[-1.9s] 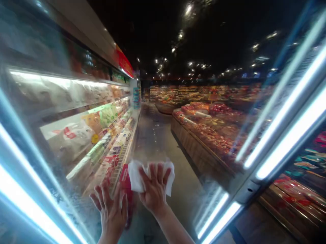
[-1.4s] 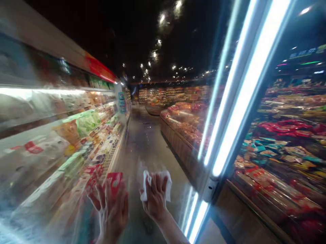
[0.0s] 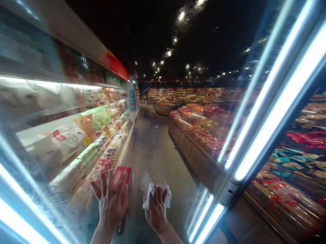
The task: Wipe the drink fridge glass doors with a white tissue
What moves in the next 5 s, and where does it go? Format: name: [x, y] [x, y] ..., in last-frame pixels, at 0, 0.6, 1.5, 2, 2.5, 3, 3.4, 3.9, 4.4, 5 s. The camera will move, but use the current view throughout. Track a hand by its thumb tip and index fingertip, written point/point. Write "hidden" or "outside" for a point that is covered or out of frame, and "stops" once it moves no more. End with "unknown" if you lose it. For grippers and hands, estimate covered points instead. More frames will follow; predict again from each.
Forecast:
white tissue: [157, 195] [120, 186] [109, 195] [142, 195] [180, 189] [206, 186] [204, 174] [172, 174] [117, 180] [86, 191]
left hand: [122, 188]/[124, 176] [91, 191]/[86, 179] [82, 194]/[73, 184] [114, 187]/[111, 176] [157, 181]/[162, 171] [185, 175]/[194, 163] [176, 175]/[184, 164] [137, 177]/[139, 164] [88, 181]/[78, 169] [65, 192]/[55, 181]
right hand: [150, 194]/[151, 182] [106, 189]/[102, 176] [103, 199]/[94, 183] [137, 198]/[130, 182] [172, 191]/[173, 178] [193, 181]/[205, 171] [190, 177]/[203, 167] [152, 187]/[155, 175] [108, 185]/[105, 170] [80, 194]/[70, 180]

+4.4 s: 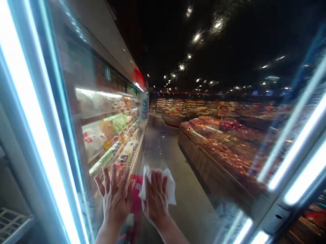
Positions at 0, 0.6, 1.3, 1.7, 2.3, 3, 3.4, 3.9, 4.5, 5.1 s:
white tissue: [157, 184] [126, 192] [151, 154] [193, 165] [243, 168] [256, 196] [217, 197] [181, 190] [139, 195] [147, 177]
left hand: [127, 182]/[127, 169] [104, 191]/[104, 177] [120, 181]/[122, 168] [156, 185]/[162, 172] [197, 188]/[209, 176] [196, 188]/[212, 176] [176, 186]/[188, 173] [140, 186]/[144, 170] [112, 188]/[112, 174] [114, 188]/[112, 173]
right hand: [146, 189]/[149, 173] [119, 194]/[112, 179] [136, 170]/[135, 149] [176, 173]/[176, 154] [221, 174]/[234, 159] [239, 191]/[254, 180] [202, 194]/[222, 184] [165, 188]/[173, 174] [129, 193]/[130, 178] [135, 185]/[133, 167]

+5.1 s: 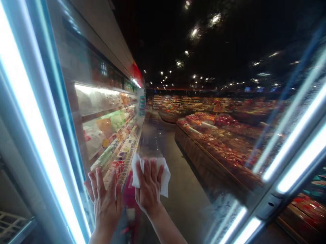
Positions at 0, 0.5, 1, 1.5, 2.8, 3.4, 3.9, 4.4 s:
white tissue: [151, 174] [192, 165] [237, 171] [256, 176] [172, 164] [137, 181] [147, 181] [194, 178]
left hand: [118, 186]/[116, 172] [156, 183]/[162, 170] [196, 180]/[211, 169] [204, 182]/[218, 170] [131, 186]/[133, 171] [110, 191]/[111, 177] [118, 190]/[119, 177] [156, 182]/[159, 169]
right hand: [139, 182]/[137, 164] [179, 172]/[183, 155] [218, 174]/[228, 161] [235, 181]/[252, 171] [154, 173]/[164, 157] [123, 189]/[122, 172] [135, 189]/[133, 171] [178, 182]/[187, 169]

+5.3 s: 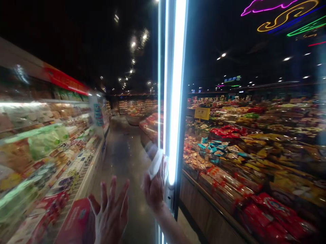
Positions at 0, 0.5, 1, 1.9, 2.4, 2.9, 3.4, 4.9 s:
white tissue: [158, 167] [146, 168] [93, 182] outside outside [98, 194] [148, 173] [51, 232]
left hand: [129, 198]/[128, 185] [102, 205]/[100, 192] [39, 237]/[20, 224] outside outside [40, 240]/[17, 229] [107, 209]/[104, 195] outside
right hand: [145, 185]/[155, 171] [130, 177]/[144, 162] [69, 199]/[84, 176] outside outside [84, 208]/[83, 191] [132, 186]/[141, 170] outside/[33, 218]

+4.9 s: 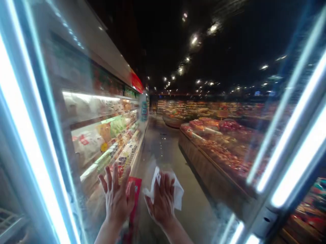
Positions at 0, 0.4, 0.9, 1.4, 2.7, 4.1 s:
white tissue: [165, 187] [123, 171] [104, 139] [153, 136] [317, 37] [75, 51]
left hand: [130, 181]/[129, 166] [99, 174]/[97, 159] [88, 166]/[82, 150] [113, 151]/[114, 133] [153, 121]/[165, 97] [77, 133]/[57, 109]
right hand: [146, 190]/[157, 173] [111, 177]/[105, 160] [86, 161]/[80, 135] [140, 154]/[134, 132] [261, 59]/[265, 25] [69, 85]/[48, 63]

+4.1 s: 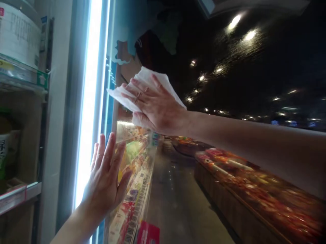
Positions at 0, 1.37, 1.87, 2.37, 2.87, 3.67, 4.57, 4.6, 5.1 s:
white tissue: [146, 92] outside outside outside [260, 222] [194, 154] [239, 161] [246, 162] outside
left hand: [126, 169]/[123, 144] outside [281, 243]/[313, 221] [241, 231]/[254, 208] [173, 223]/[178, 200] [130, 225]/[131, 200] [169, 220]/[177, 198] [176, 221]/[184, 197] [280, 233]/[305, 203]
right hand: [131, 119]/[119, 101] [324, 234]/outside outside [300, 228]/[323, 203] [224, 223]/[224, 196] [166, 162]/[173, 136] [210, 182]/[202, 157] [215, 187]/[206, 163] outside

